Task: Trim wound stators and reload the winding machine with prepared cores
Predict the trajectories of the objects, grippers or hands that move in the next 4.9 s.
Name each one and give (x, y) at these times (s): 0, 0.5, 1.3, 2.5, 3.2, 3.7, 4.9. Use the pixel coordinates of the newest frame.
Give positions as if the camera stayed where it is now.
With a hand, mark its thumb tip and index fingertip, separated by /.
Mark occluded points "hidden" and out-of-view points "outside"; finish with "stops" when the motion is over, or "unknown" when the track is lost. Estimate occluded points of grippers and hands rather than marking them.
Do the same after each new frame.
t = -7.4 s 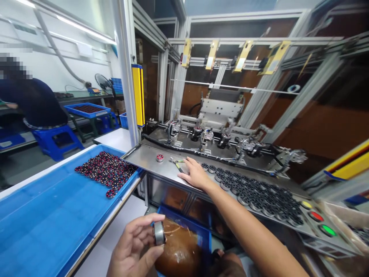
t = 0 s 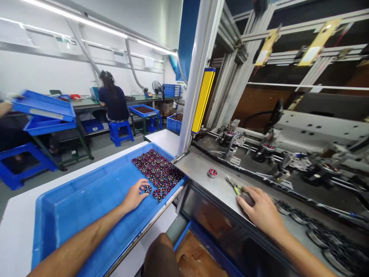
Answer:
wound stator with red coils: (146, 189) (147, 188) hidden (172, 214) stops
wound stator with red coils: (212, 173) (212, 173) (211, 175) outside outside outside outside
green-handled wire cutters: (238, 190) (239, 190) (246, 195) (270, 214) stops
left hand: (150, 187)/(150, 182) (154, 197)/(151, 184) (219, 174)/(219, 171) unknown

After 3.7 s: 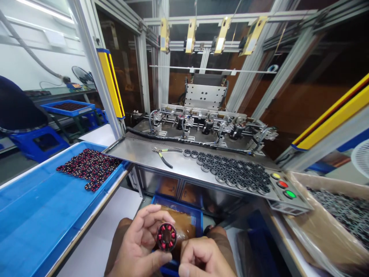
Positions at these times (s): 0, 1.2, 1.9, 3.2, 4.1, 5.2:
wound stator with red coils: (167, 237) (170, 239) (169, 244) (165, 242) (167, 249) (178, 256)
left hand: (171, 255)/(160, 209) (178, 250)/(172, 222) (175, 252)/(174, 230) (169, 256)/(167, 227) (177, 268)/(177, 232) unknown
right hand: (179, 271)/(192, 276) (190, 245)/(190, 252) (179, 253)/(186, 232) (181, 243)/(181, 253) (185, 255)/(178, 250) outside/(182, 271)

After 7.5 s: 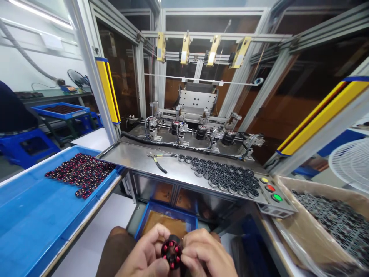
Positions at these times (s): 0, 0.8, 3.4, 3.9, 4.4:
wound stator with red coils: (172, 252) (172, 251) (170, 245) (167, 252) (168, 241)
left hand: (166, 260)/(174, 251) (175, 269)/(167, 237) (161, 231)/(169, 263) (158, 225)/(178, 237) (165, 265)/(160, 237)
right hand: (186, 261)/(182, 260) (183, 238)/(181, 251) unknown

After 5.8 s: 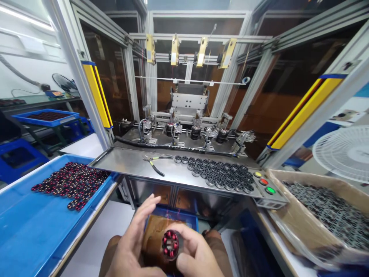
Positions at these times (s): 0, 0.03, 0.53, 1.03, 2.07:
wound stator with red coils: (172, 244) (173, 244) (171, 241) (173, 250) (134, 230)
left hand: (165, 272)/(156, 208) (165, 271)/(157, 211) (174, 257)/(173, 226) (176, 268)/(176, 238) (134, 239)/(132, 220)
right hand: (177, 263)/(165, 239) (174, 264)/(168, 236) (177, 276)/(180, 250) (187, 252)/(193, 265) (155, 171)/(156, 161)

